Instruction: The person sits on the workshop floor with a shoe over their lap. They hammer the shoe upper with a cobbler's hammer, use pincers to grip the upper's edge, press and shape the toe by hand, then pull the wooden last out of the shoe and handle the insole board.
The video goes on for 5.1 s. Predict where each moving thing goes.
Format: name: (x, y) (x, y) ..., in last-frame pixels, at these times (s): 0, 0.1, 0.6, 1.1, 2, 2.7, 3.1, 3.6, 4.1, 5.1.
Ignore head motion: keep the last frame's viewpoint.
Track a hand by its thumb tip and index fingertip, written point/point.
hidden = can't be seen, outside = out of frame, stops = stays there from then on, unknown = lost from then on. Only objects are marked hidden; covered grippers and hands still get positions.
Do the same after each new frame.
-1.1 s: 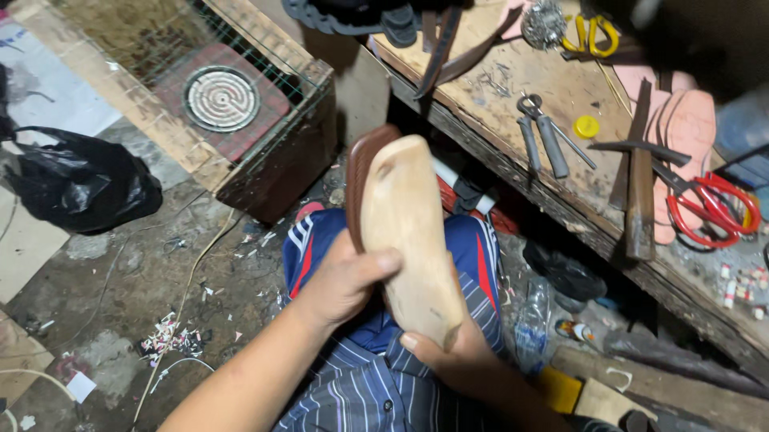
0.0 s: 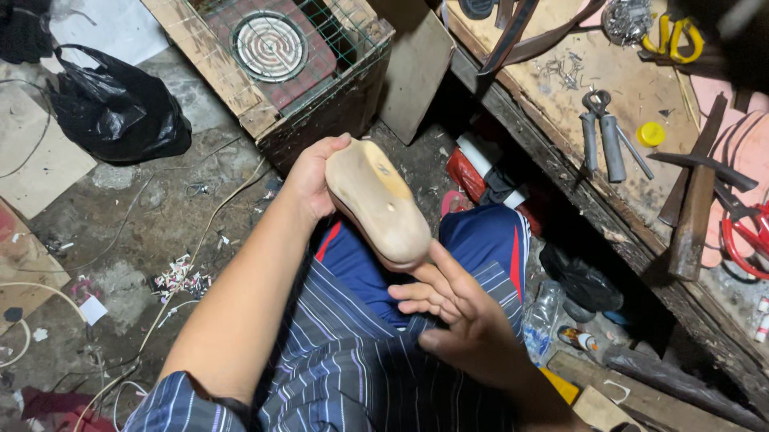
wooden shoe last with brown sole: (379, 204) (368, 206) (355, 233) (366, 211) (414, 208) (443, 208) (442, 203) (442, 202) (421, 185) (390, 251)
cobbler's hammer with wooden handle: (696, 206) (696, 206) (696, 206) (696, 206) (696, 206) (702, 202) (553, 294) (534, 312) (489, 335) hidden
left hand: (348, 132)/(369, 144) (343, 137)/(366, 150) (346, 151)/(373, 167) (357, 168)/(375, 174) (347, 175)/(358, 176) (387, 171)/(391, 185) (388, 155)/(392, 168) (388, 155)/(392, 169) (367, 152)/(378, 161) (405, 199)/(416, 188)
right hand: (428, 342)/(430, 243) (419, 333)/(425, 246) (409, 318)/(407, 258) (406, 316)/(407, 246) (477, 239)/(494, 197) (674, 229)/(721, 214) (539, 322)/(537, 310) (510, 327)/(513, 299) (498, 377)/(500, 348) (432, 261)/(448, 211)

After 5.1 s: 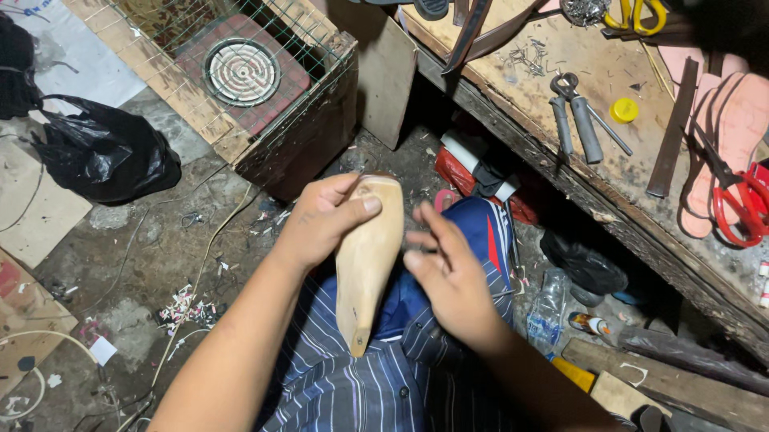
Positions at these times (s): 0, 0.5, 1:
wooden shoe last with brown sole: (368, 258) (367, 271) (378, 277)
left hand: (375, 205)/(388, 192) (358, 201)/(390, 211) (392, 250)/(392, 199)
right hand: (411, 263)/(422, 211) (394, 253)/(410, 199) (410, 255)/(407, 213)

